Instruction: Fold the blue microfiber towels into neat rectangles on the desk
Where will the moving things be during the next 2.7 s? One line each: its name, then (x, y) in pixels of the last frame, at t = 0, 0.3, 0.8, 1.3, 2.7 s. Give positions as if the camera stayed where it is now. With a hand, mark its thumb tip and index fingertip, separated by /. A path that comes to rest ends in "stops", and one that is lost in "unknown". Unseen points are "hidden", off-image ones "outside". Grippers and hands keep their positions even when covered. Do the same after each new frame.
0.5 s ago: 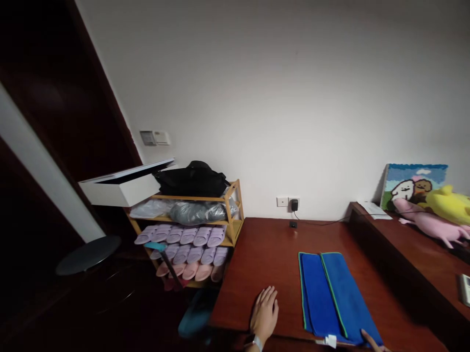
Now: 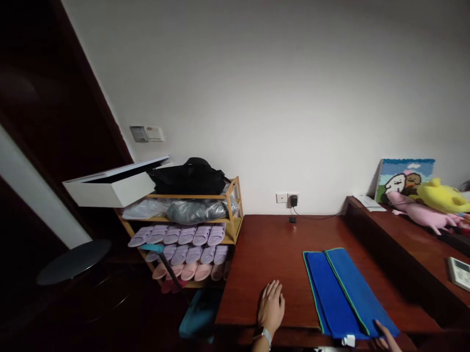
blue towel stack with green trim: hidden hidden (338, 289) (320, 290) (374, 315)
left hand: (279, 295)/(283, 284) (279, 295)/(283, 283) (279, 294)/(284, 283) (279, 294)/(284, 283) (291, 304)/(293, 297)

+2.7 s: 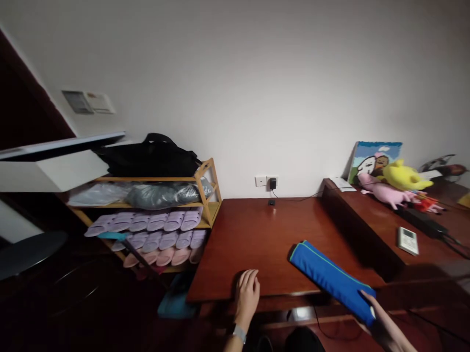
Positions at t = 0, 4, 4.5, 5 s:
left hand: (259, 278)/(261, 272) outside outside (244, 335)/(248, 320)

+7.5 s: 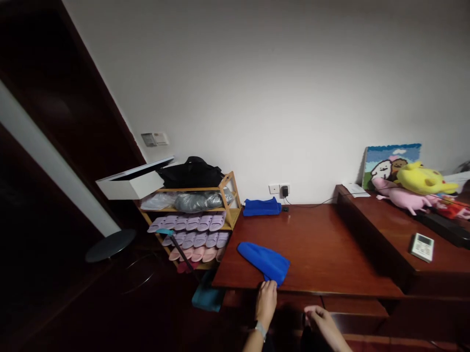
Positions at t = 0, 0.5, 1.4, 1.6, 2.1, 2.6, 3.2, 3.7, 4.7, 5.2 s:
blue microfiber towel: (266, 261) (283, 284) (294, 306) (289, 320) (305, 331) (299, 311) (292, 240) (288, 262) (290, 262) (291, 260)
left hand: (279, 286)/(279, 287) (296, 299)/(293, 294) (243, 280)/(242, 276) (196, 294)/(199, 285) (179, 318)/(189, 304) (220, 257)/(228, 255) (223, 246)/(228, 243) (227, 284)/(232, 280) (242, 240)/(242, 235) (243, 241)/(242, 235)
right hand: (306, 306)/(303, 309) (299, 304)/(296, 300) (341, 283)/(337, 285) (379, 284)/(377, 282) unknown

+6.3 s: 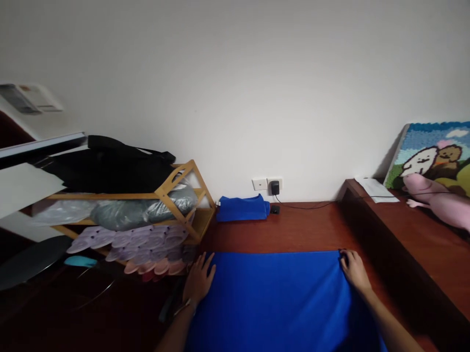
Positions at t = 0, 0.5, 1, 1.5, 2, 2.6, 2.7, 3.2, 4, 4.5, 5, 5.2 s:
blue microfiber towel: (279, 302) (274, 314) (277, 310) stops
left hand: (213, 265)/(213, 253) (213, 265)/(214, 254) (213, 264)/(214, 254) (214, 266)/(214, 254) (213, 265)/(213, 252) (214, 264)/(213, 251) (214, 265)/(214, 252) (213, 266)/(213, 253) (213, 263)/(213, 251) (210, 314)/(212, 292) stops
right hand: (342, 255)/(338, 251) (326, 267)/(322, 256) (328, 267)/(326, 253) (278, 264)/(279, 248) (281, 266)/(283, 251) (342, 265)/(344, 251) (343, 265)/(345, 251) (227, 281)/(234, 262) (341, 264)/(346, 253) (231, 319)/(239, 290) (318, 312)/(322, 289) (357, 315)/(359, 293)

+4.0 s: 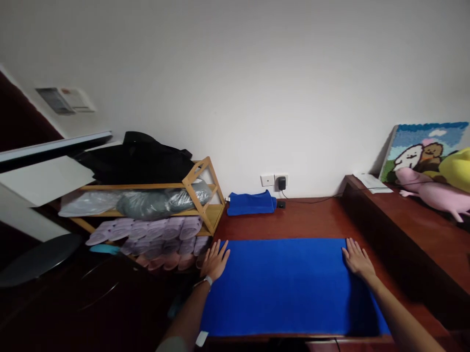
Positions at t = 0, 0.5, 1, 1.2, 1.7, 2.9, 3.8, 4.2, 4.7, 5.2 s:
left hand: (227, 251)/(226, 241) (228, 294)/(228, 276) stops
right hand: (345, 249)/(349, 241) (250, 294)/(255, 271) (327, 290)/(329, 271) (361, 291)/(362, 274) stops

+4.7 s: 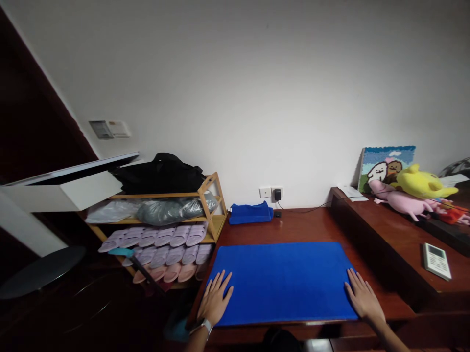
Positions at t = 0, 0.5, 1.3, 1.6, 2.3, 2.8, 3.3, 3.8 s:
right hand: (346, 285)/(348, 271) (346, 284)/(349, 271) (347, 285)/(349, 271) (347, 285)/(349, 271) (268, 263)/(268, 251) (297, 257)/(298, 247) (332, 253)/(333, 245) (260, 258)/(262, 247)

